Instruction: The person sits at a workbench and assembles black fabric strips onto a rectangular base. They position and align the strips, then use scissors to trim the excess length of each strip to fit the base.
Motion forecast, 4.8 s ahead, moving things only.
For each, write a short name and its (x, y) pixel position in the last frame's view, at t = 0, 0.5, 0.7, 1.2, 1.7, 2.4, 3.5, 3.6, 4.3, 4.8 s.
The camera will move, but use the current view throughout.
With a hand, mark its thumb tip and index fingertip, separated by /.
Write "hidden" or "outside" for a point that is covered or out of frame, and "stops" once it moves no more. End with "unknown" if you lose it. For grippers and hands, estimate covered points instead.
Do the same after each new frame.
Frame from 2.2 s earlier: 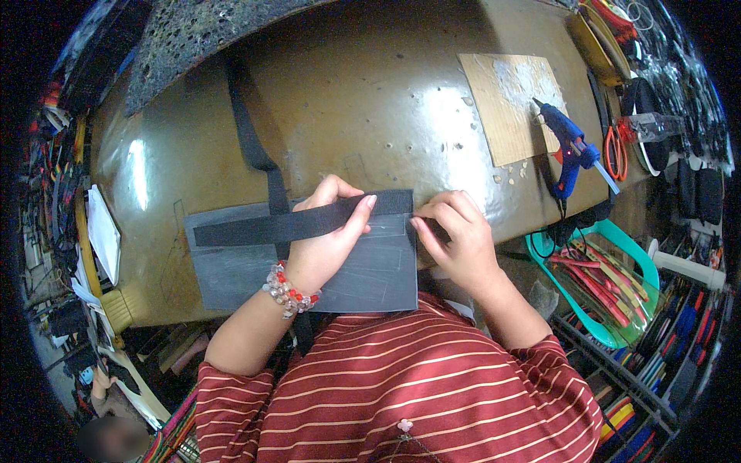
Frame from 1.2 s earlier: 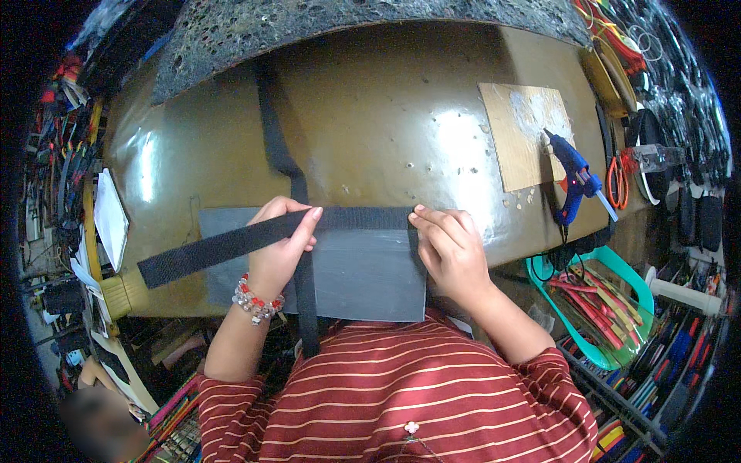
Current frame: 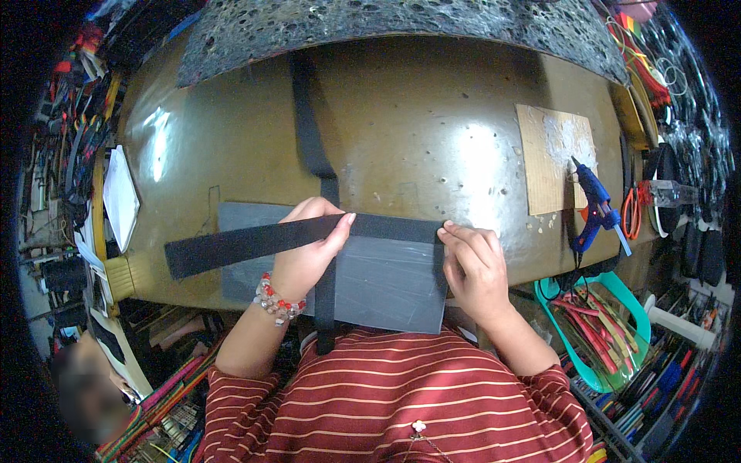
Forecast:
gray rectangular base sheet: (335, 269) (346, 270) (344, 264) (344, 265) (339, 269) (334, 259) (342, 229) (336, 194) (398, 200) (402, 202)
black fabric strip: (307, 231) (311, 221) (315, 222) (316, 220) (315, 221) (313, 217) (309, 211) stops
left hand: (350, 219)/(336, 224) (284, 203)/(280, 210) (281, 206)/(277, 214) (283, 208)/(277, 214) (290, 203)/(283, 214) (227, 201)/(226, 206) (249, 221)/(229, 187) (249, 198)/(227, 166) (291, 213)/(282, 193) (279, 212)/(282, 204)
right hand: (447, 256)/(443, 231) (391, 251)/(368, 225) (395, 252)/(370, 225) (396, 252)/(372, 226) (340, 253)/(319, 219) (334, 237)/(316, 212) (493, 146)/(488, 137) (477, 9)/(477, 5) outside outside

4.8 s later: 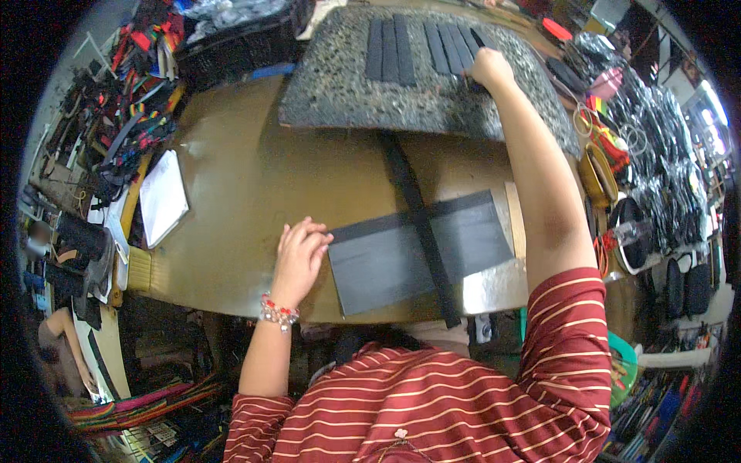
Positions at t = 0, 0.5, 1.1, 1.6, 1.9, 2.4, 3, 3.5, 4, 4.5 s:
gray rectangular base sheet: (421, 252) (367, 254) (367, 254) (344, 285) stops
black fabric strip: (462, 50) (467, 48) (347, 274) (352, 255) (346, 265) (343, 268) (346, 263) (346, 257) (351, 248) (362, 246)
left hand: (322, 249)/(326, 243) (397, 271)/(393, 232) (371, 250)/(374, 235) (405, 260)/(398, 259) (406, 268)/(399, 266) stops
right hand: (475, 68)/(476, 65) (466, 69)/(466, 66) (418, 248)/(405, 237) (444, 267)/(442, 260) (442, 272)/(442, 265) (441, 274)/(441, 264) (445, 284)/(432, 272) (443, 285)/(431, 275) (443, 283)/(429, 273) (444, 277)/(436, 269)

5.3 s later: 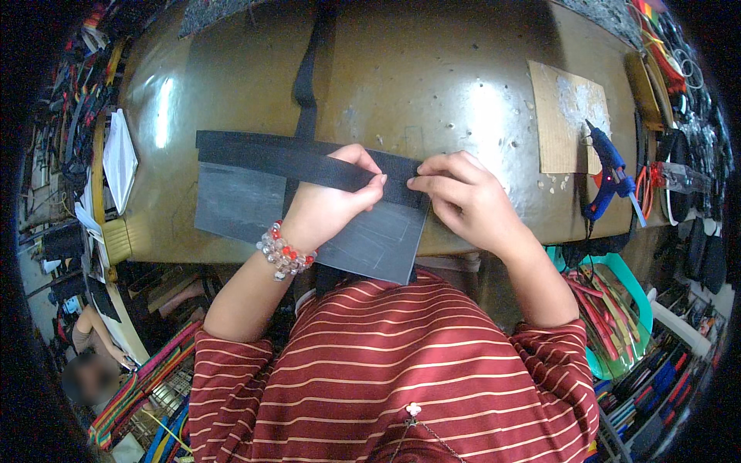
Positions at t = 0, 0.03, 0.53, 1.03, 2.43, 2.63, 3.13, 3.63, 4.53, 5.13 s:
black fabric strip: (308, 164) (308, 165) (277, 168) (280, 173) (306, 170) (307, 170) (300, 164) (300, 160) stops
left hand: (383, 180)/(374, 181) (383, 180)/(373, 180) (335, 166)/(319, 169) (331, 170)/(315, 176) (284, 163)/(275, 169) (284, 163)/(275, 169) (288, 158)/(277, 162) (230, 152)/(226, 157) (224, 153)/(221, 156) (216, 152)/(215, 158)
right hand: (436, 197)/(418, 183) (436, 198)/(416, 184) (428, 208)/(410, 184) (430, 208)/(413, 184) (369, 194)/(361, 171) (370, 194)/(362, 171) (319, 193)/(306, 162) (311, 175)/(299, 158) (263, 175)/(249, 151) (267, 174)/(249, 151)

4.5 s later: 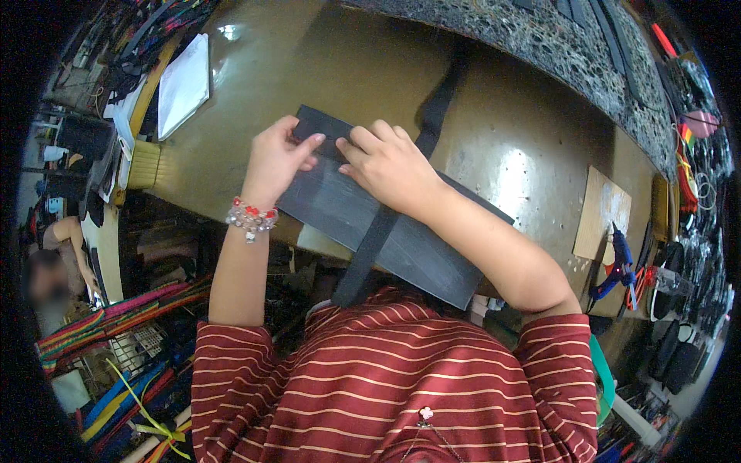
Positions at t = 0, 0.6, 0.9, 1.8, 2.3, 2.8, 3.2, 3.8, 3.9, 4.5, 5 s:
gray rectangular base sheet: (388, 211) (385, 210) (388, 209) (476, 212) (468, 220) (461, 235) (456, 242) stops
black fabric strip: (391, 172) (394, 174) (397, 173) (462, 216) stops
shorter black fabric strip: hidden hidden hidden outside outside hidden (563, 287) (537, 244) (540, 249) (513, 254) (481, 265)
left hand: (314, 133)/(306, 134) (303, 127)/(296, 133) (305, 135)/(309, 124) (397, 191)/(401, 162) (388, 202)/(394, 173) (375, 216)/(383, 184) (364, 215)/(378, 191) outside outside (362, 426)/(390, 435) (362, 210)/(368, 201)
right hand: (349, 172)/(344, 143) (353, 173)/(345, 144) (354, 173)/(345, 145) outside outside unknown

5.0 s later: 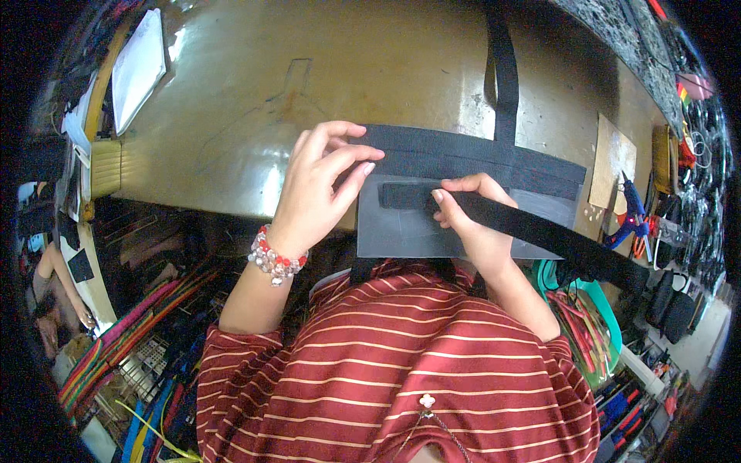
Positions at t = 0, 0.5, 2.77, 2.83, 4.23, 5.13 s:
gray rectangular base sheet: (469, 199) (469, 203) (459, 195) (459, 195) (468, 185) (452, 177)
shorter black fabric strip: (515, 222) (509, 231) (507, 195) (508, 196) (505, 192) (490, 188)
left hand: (365, 169)/(372, 157) (377, 192)/(367, 160) (475, 194)/(477, 179) (480, 200)/(483, 184) (482, 198)/(479, 182) (454, 225)/(464, 159)
right hand: (434, 194)/(441, 188) (439, 198)/(445, 191) (511, 188)/(519, 186) (513, 186)/(521, 185) (553, 202)/(559, 205) (495, 221)/(504, 186)

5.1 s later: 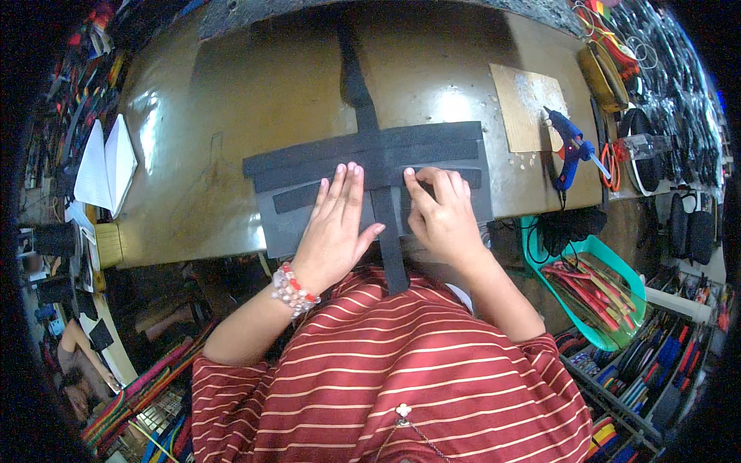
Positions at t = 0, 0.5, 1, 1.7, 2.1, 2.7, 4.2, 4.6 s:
gray rectangular base sheet: (373, 185) (375, 183) (375, 184) (373, 183) (383, 177) (377, 184) (403, 202) (407, 208)
black fabric strip: (366, 140) (366, 140) (366, 140) (366, 140) (366, 140) (366, 140) (390, 154) (395, 156)
black fabric strip: (369, 157) (369, 157) (369, 157) (369, 157) (369, 157) (369, 157) (402, 169) (406, 172)
shorter black fabric strip: (377, 178) (378, 180) (377, 179) (378, 179) (388, 175) (381, 176) (408, 196) (412, 201)
long black webbing strap: (366, 119) (366, 119) (366, 119) (366, 119) (366, 119) (366, 119) (374, 139) (377, 145)
orange-handled scissors: (609, 157) (609, 157) (609, 157) (609, 157) (609, 157) (603, 148) (516, 220) (519, 222)
left hand: (377, 225)/(355, 164) (379, 212)/(362, 163) (368, 207)/(362, 164) (367, 209)/(368, 164) (369, 204)/(376, 163) (361, 183)/(381, 157) (400, 205)/(419, 193) (404, 214)/(413, 204)
right hand: (419, 209)/(410, 174) (407, 206)/(391, 168) (407, 202)/(389, 167) (407, 198)/(388, 173) (396, 197)/(386, 177) (598, 153)/(609, 161) (565, 249)/(478, 244) (575, 243)/(490, 255)

